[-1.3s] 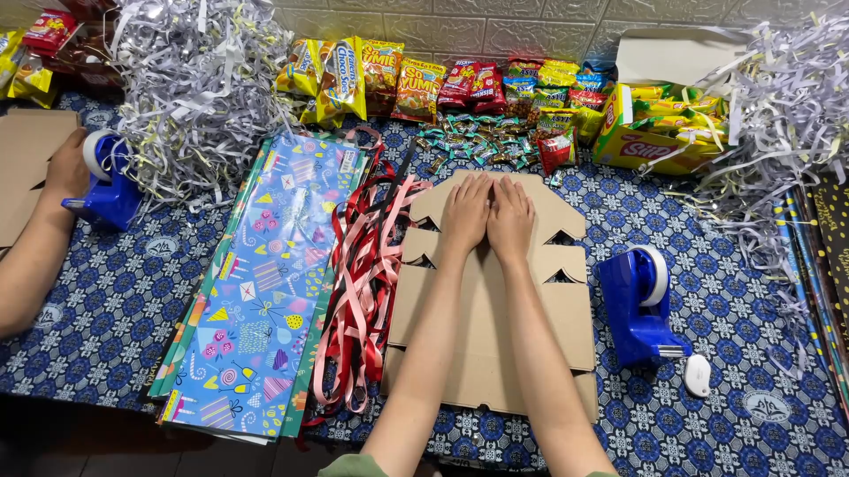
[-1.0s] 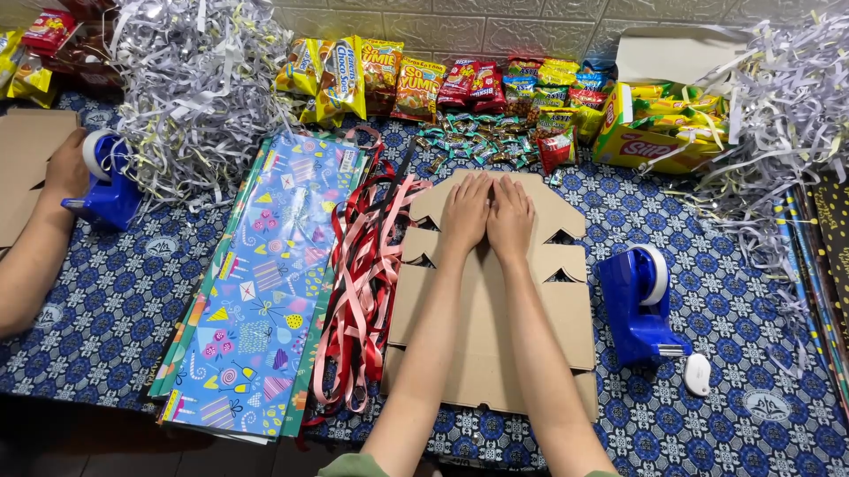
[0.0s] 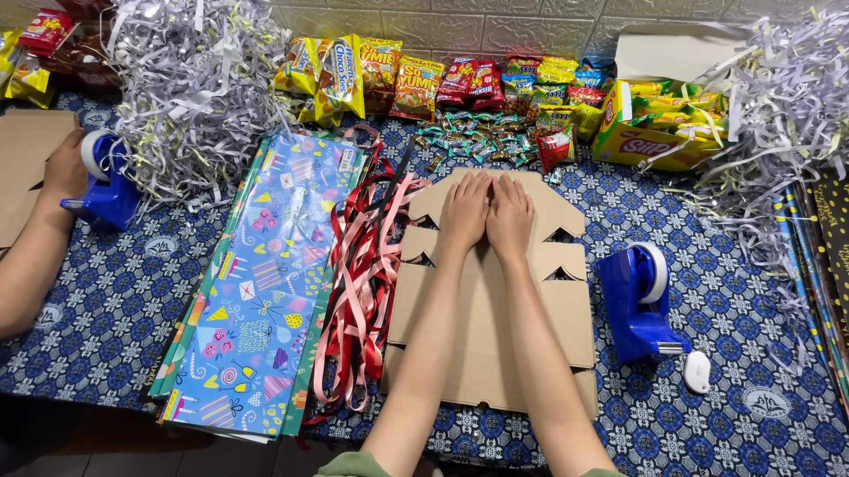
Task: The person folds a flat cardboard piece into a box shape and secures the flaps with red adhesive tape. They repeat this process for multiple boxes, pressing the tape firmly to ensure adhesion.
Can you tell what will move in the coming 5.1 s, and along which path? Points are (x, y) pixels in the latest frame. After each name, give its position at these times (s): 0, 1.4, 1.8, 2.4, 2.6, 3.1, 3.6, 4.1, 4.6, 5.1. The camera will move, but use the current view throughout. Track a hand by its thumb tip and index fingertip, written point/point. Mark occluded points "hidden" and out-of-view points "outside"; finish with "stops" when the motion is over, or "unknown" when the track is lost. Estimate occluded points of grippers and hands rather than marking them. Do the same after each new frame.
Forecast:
left hand: (488, 202)/(491, 180) (488, 203)/(492, 179) (488, 203)/(492, 180) (487, 203)/(487, 174) (488, 203)/(488, 176) (488, 203)/(489, 176) (488, 203)/(489, 176) (488, 203)/(489, 176) (484, 200)/(462, 174) (473, 193)/(464, 163)
right hand: (493, 204)/(492, 182) (494, 205)/(492, 182) (494, 205)/(493, 182) (490, 203)/(493, 181) (490, 203)/(493, 181) (487, 203)/(493, 180) (487, 203)/(493, 180) (487, 202)/(492, 180) (491, 203)/(504, 177) (484, 196)/(506, 170)

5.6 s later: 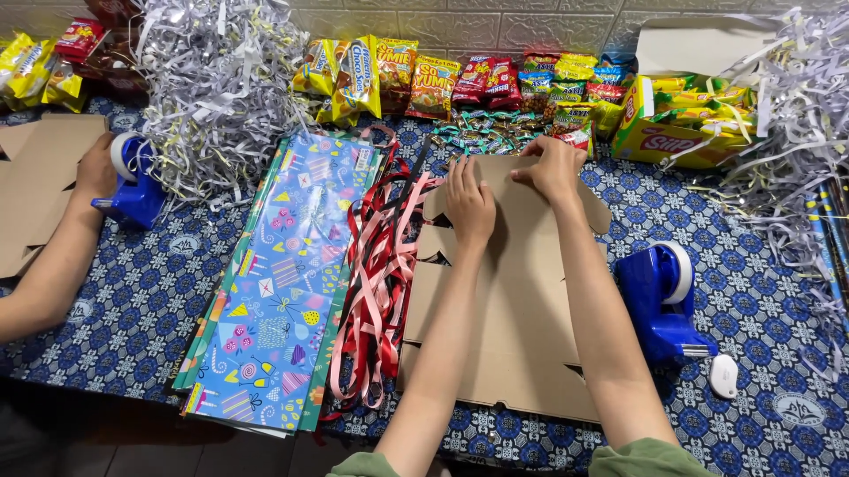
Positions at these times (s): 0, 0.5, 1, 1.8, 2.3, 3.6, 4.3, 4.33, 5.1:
flat brown cardboard box blank with red printed underside: (508, 278) (514, 277) (515, 273) (516, 222) (511, 211) (513, 198) stops
left hand: (481, 185)/(473, 158) (483, 179)/(471, 153) (444, 168)/(432, 148) (439, 234)/(421, 250) (437, 228)/(423, 220) (496, 247)/(489, 220) (471, 281)/(488, 262) (472, 279)/(488, 263) (476, 267)/(483, 271)
right hand: (512, 178)/(523, 158) (525, 165)/(530, 151) (527, 156)/(534, 141) (544, 84)/(539, 74) (502, 191)/(505, 167) (516, 295)/(500, 262) (542, 289)/(529, 263) (542, 286)/(529, 264) (537, 272)/(530, 271)

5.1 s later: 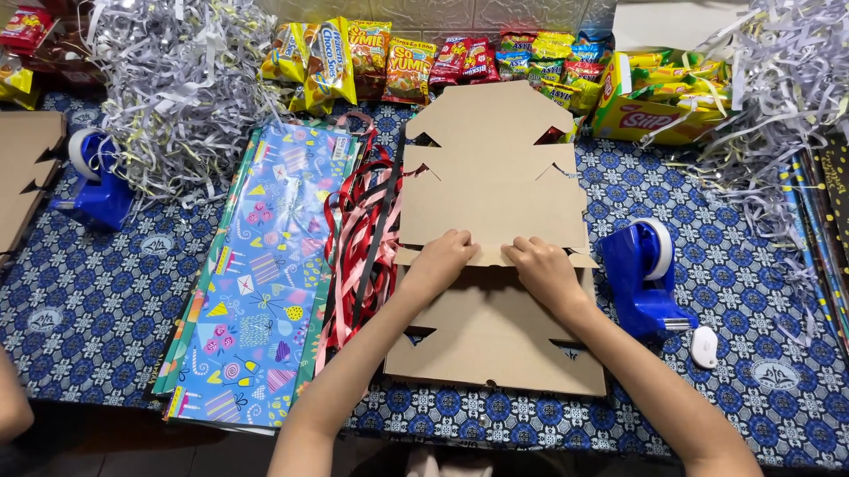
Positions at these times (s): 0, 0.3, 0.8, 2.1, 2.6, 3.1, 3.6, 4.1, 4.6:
left hand: (459, 254)/(467, 257) (458, 246)/(467, 261) (469, 246)/(476, 233) (462, 243)/(470, 238) (481, 263)/(473, 239) (480, 265)/(473, 238) stops
right hand: (521, 256)/(514, 255) (526, 251)/(513, 254) (511, 247)/(511, 241) (499, 251)/(491, 233) (500, 247)/(481, 229) (505, 248)/(479, 241) (499, 262)/(476, 247) (505, 265)/(484, 251) (507, 268)/(483, 244)

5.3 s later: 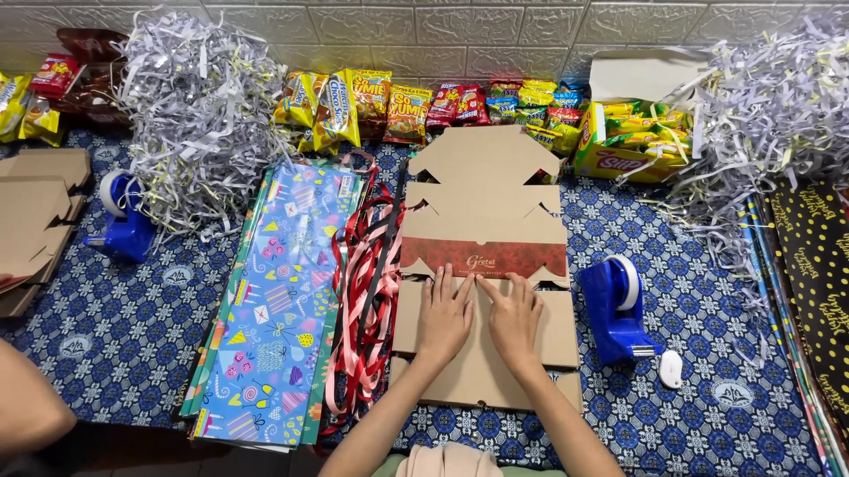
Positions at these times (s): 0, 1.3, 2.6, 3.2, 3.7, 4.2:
right hand: (503, 299)/(483, 284) (505, 302)/(488, 280) (512, 304)/(499, 266) (521, 301)/(522, 263) (520, 299)/(535, 259) (519, 299)/(534, 259)

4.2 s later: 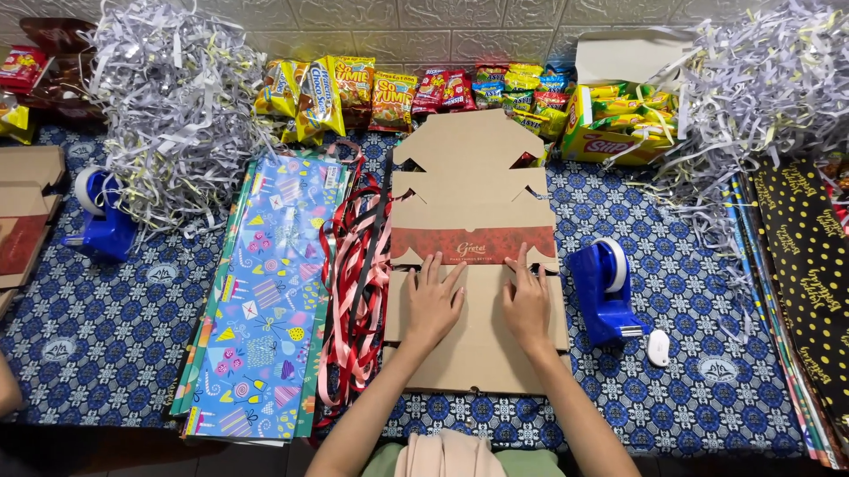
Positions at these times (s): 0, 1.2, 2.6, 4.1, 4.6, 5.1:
left hand: (461, 291)/(465, 265) (463, 296)/(443, 265) (460, 292)/(460, 265) (428, 285)/(441, 267) (461, 261)/(456, 233) (474, 270)/(482, 263)
right hand: (508, 285)/(522, 244) (509, 284)/(524, 244) (467, 295)/(468, 268) (522, 276)/(517, 271) (526, 271)/(520, 268) (556, 272)/(576, 249)

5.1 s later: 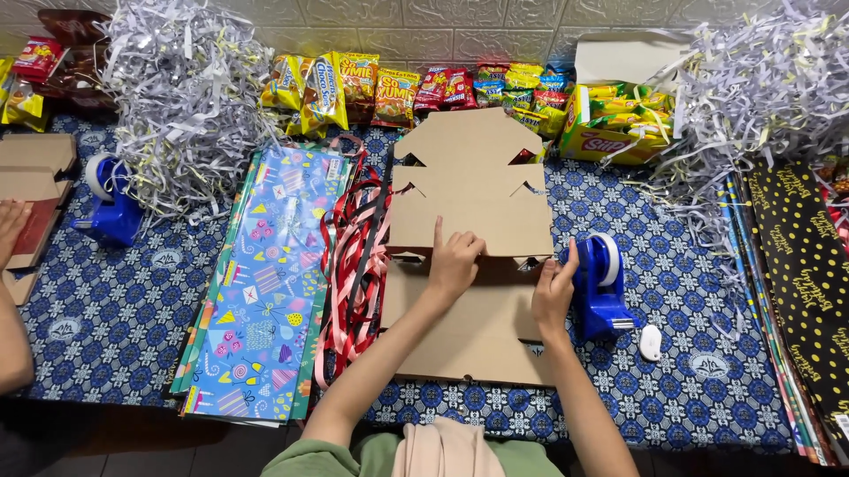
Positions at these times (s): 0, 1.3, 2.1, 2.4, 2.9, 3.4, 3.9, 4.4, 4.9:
left hand: (472, 260)/(479, 254) (507, 313)/(511, 290) (503, 315)/(504, 283) (476, 301)/(478, 257) (500, 303)/(501, 275) stops
right hand: (551, 262)/(571, 240) (523, 284)/(572, 252) (513, 292)/(533, 257) (504, 299)/(511, 261) (512, 297)/(504, 261) (512, 258)/(526, 260) (508, 264)/(521, 264) (509, 274)/(520, 277) (510, 284)/(521, 289)

